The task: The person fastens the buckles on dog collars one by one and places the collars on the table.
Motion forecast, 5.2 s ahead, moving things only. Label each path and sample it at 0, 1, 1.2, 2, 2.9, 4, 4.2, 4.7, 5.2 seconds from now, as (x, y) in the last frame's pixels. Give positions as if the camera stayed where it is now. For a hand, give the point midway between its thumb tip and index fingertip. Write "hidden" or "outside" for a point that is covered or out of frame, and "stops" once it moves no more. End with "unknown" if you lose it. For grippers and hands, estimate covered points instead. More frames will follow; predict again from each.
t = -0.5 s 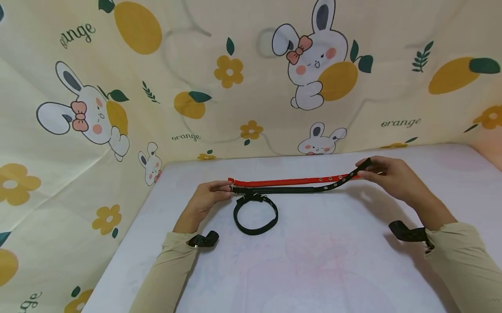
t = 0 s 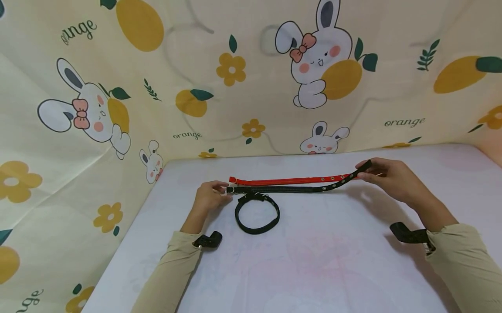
black dog collar with metal buckle: (299, 190) (299, 187) (298, 186) (302, 199) (308, 204) (299, 208) (299, 210) (299, 215) (306, 217)
left hand: (234, 191) (236, 170) (237, 166) (250, 162) (266, 172) (274, 176) (277, 179) (282, 181) (279, 176)
right hand: (361, 174) (364, 160) (362, 155) (334, 151) (319, 166) (295, 180) (293, 183) (292, 185) (297, 183)

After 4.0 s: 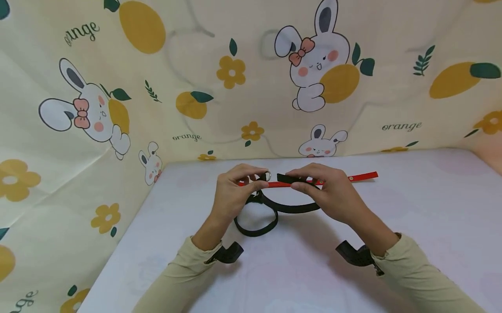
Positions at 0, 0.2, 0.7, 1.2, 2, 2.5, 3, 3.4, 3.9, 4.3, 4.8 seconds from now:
black dog collar with metal buckle: (297, 209) (297, 210) (296, 215) (302, 217) (305, 205) (297, 207) (298, 211) (300, 217) (304, 211) (303, 218) (304, 222)
left hand: (272, 177) (276, 180) (280, 182) (278, 178) (289, 177) (282, 173) (290, 180) (289, 179) (288, 173) (286, 173) (289, 177)
right hand: (294, 182) (291, 185) (290, 186) (295, 185) (301, 181) (301, 179) (294, 183) (291, 184) (299, 184) (296, 187) (301, 196)

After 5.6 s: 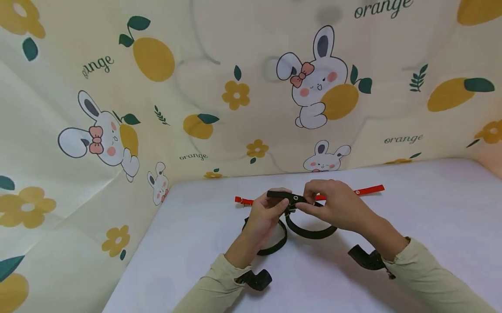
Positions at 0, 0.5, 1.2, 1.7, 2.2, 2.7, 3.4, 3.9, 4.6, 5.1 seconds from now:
black dog collar with metal buckle: (313, 235) (316, 244) (308, 234) (305, 228) (305, 223) (304, 214) (304, 221) (298, 222) stops
left hand: (293, 194) (298, 199) (296, 203) (288, 193) (289, 187) (289, 186) (291, 188) (277, 185) (272, 180) (277, 180)
right hand: (307, 207) (303, 199) (302, 201) (298, 196) (300, 188) (302, 188) (294, 193) (287, 193) (297, 195) (299, 194)

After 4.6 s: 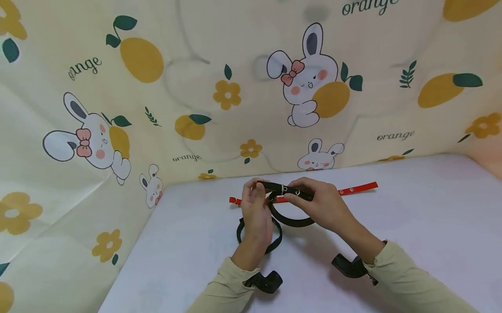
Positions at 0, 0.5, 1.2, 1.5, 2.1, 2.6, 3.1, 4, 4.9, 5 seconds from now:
black dog collar with metal buckle: (295, 223) (293, 221) (289, 221) (292, 222) (290, 220) (294, 220) (292, 217) (285, 212) stops
left hand: (264, 179) (269, 179) (265, 179) (273, 185) (281, 184) (284, 188) (280, 188) (273, 182) stops

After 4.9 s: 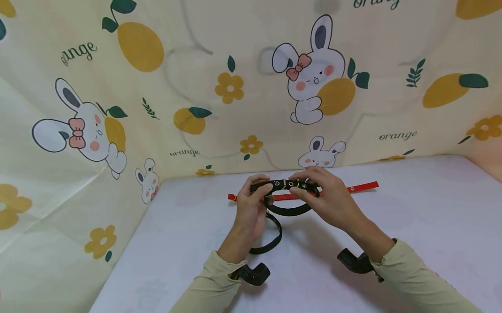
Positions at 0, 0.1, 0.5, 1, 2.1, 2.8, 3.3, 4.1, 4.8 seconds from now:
left hand: (274, 180) (273, 180) (278, 179) (282, 179) (279, 181) (271, 176) (274, 176) (287, 184) (283, 183)
right hand: (295, 186) (296, 186) (296, 184) (300, 183) (309, 177) (306, 180) (301, 176) (294, 179) (290, 186)

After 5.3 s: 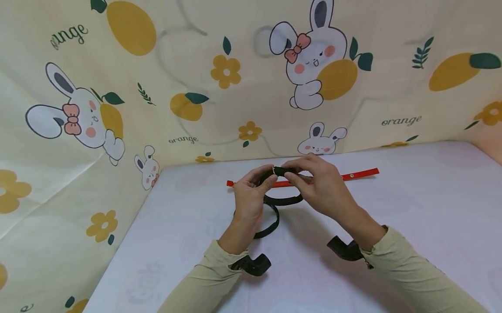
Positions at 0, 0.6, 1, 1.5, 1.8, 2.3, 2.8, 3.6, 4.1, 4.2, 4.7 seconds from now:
left hand: (280, 170) (281, 169) (281, 169) (275, 169) (278, 170) (277, 170) (278, 170) (271, 164) (268, 160) (267, 159) (262, 155)
right hand: (288, 174) (288, 171) (293, 173) (294, 173) (295, 172) (298, 170) (297, 171) (306, 170) (308, 169) stops

